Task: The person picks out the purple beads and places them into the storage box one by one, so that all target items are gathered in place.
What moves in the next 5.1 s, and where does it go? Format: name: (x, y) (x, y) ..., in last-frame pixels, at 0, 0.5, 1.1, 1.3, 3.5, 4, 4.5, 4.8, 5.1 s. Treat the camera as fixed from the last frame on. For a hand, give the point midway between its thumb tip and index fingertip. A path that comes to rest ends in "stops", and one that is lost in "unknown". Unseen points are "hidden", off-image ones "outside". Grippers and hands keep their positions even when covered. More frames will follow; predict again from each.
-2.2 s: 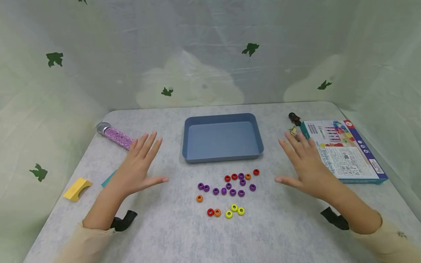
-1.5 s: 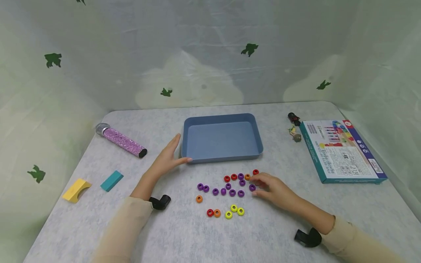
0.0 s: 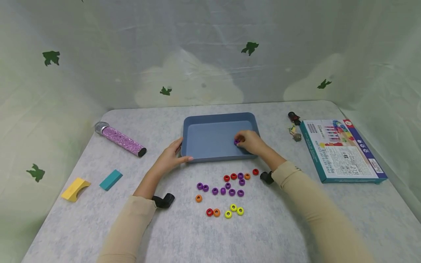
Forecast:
purple bead: (241, 176) (241, 176) (240, 176) (238, 166) (236, 150) stops
purple bead: (242, 183) (242, 183) (242, 183) (242, 183) (240, 180) (238, 142) (239, 145) stops
right hand: (229, 142) (229, 157) (233, 176) (232, 165) (232, 179) (232, 143) (231, 143) (231, 148) (232, 167)

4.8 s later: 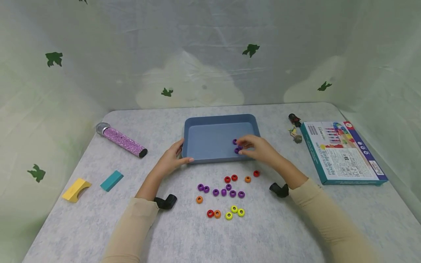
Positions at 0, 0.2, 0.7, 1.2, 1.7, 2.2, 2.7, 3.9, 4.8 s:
purple bead: (241, 194) (241, 194) (241, 194) (238, 154) (236, 145) (236, 146) stops
purple bead: (233, 194) (233, 194) (233, 194) (233, 194) (233, 194) (233, 194) (233, 194) (234, 142) (232, 147)
right hand: (232, 149) (232, 168) (233, 196) (231, 155) (228, 144) (227, 144) (224, 182) (228, 143) (224, 143)

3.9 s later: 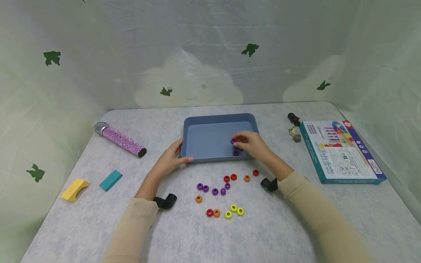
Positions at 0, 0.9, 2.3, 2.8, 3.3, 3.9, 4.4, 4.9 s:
purple bead: (228, 186) (228, 186) (229, 178) (236, 140) stops
purple bead: (223, 191) (223, 191) (223, 191) (223, 191) (223, 191) (223, 191) (223, 191) (229, 152)
right hand: (227, 142) (223, 143) (222, 176) (229, 142) (230, 141) (219, 171) (215, 192) (223, 153)

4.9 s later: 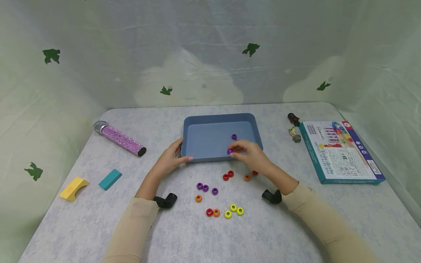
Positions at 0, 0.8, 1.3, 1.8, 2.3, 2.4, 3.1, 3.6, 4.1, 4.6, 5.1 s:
purple bead: (230, 152) (238, 145) (253, 143) stops
purple bead: (215, 191) (215, 191) (215, 191) (215, 191) (218, 168) (221, 157) (226, 144) stops
purple bead: (205, 188) (205, 188) (205, 188) (205, 188) (205, 188) (205, 188) (205, 188) (205, 188) (205, 188) (206, 188) (225, 145)
right hand: (223, 153) (229, 143) (214, 166) (207, 192) (211, 169) (214, 159) (219, 144) (213, 148) (199, 184) (197, 188) (217, 147)

